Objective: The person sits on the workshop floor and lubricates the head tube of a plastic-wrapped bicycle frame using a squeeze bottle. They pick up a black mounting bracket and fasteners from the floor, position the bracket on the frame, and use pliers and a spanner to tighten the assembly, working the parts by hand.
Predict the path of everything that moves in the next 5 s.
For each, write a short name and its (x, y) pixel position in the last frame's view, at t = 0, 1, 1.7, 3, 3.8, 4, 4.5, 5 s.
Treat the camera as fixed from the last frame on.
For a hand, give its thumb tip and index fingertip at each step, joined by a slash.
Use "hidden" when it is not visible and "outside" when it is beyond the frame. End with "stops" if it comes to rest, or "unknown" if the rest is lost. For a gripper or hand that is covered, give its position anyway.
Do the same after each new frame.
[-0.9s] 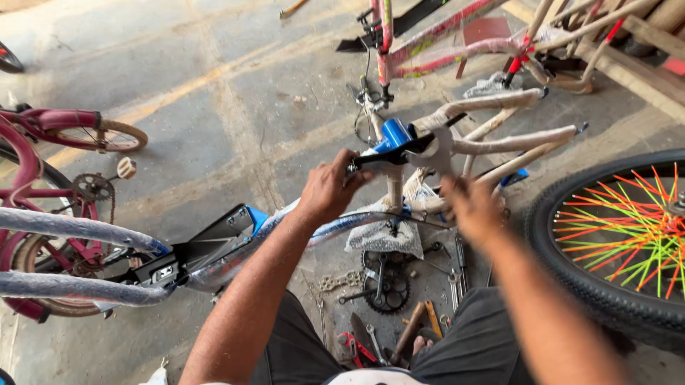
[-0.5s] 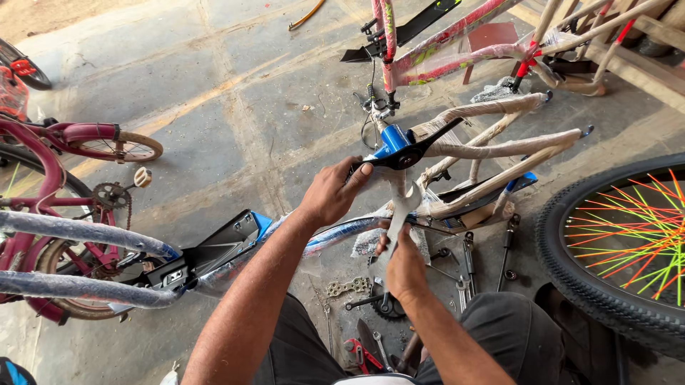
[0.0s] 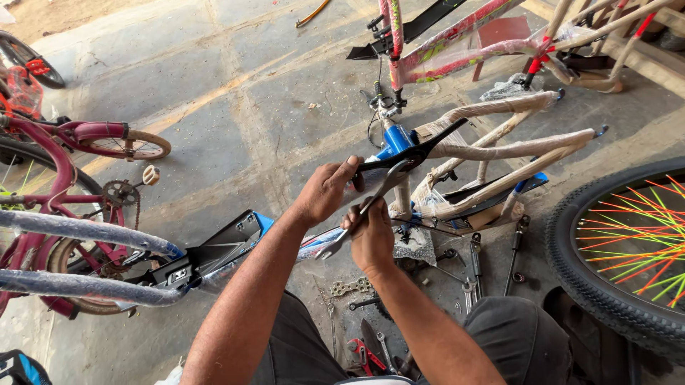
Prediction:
large steel spanner: (364, 209) (506, 43) (390, 202) (481, 145) (353, 204) (352, 204) (399, 196) (399, 194)
black mounting bracket: (412, 155) (406, 159) (412, 156) (415, 157) (410, 159) (411, 158) (413, 153) (438, 134)
left hand: (353, 157)/(358, 187) (361, 164)/(357, 190) (360, 161)/(358, 190) (364, 165)/(361, 186) (361, 165)/(358, 180) (362, 167)/(358, 183) (368, 164)/(366, 171) (486, 98)/(471, 122)
right hand: (378, 196)/(367, 204) (451, 132)/(483, 124) (397, 196)/(389, 207) (469, 160)/(514, 148) (373, 194)/(350, 203) (375, 194)/(350, 199) (402, 199)/(394, 215) (408, 189)/(393, 201)

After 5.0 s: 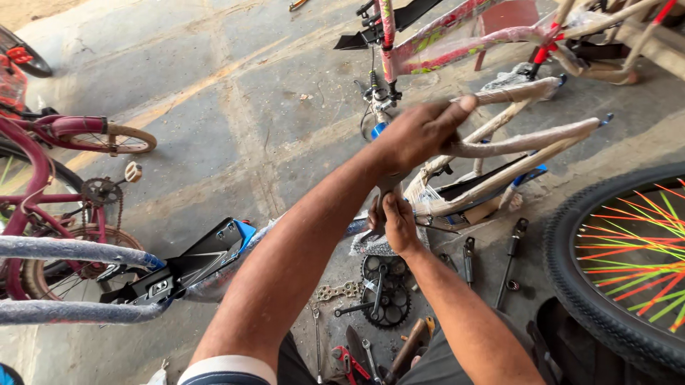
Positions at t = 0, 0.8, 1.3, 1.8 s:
large steel spanner: (382, 200) (399, 208) hidden hidden
plastic-wrapped blue bicycle frame: (261, 235) (269, 231) (281, 221) (286, 222)
left hand: (472, 101)/(459, 125) (452, 138)/(450, 123) (437, 144)/(436, 144) (433, 150)/(430, 155)
right hand: (392, 196)/(377, 207) (398, 193)/(394, 204) (407, 192)/(402, 193) (408, 198)/(407, 196)

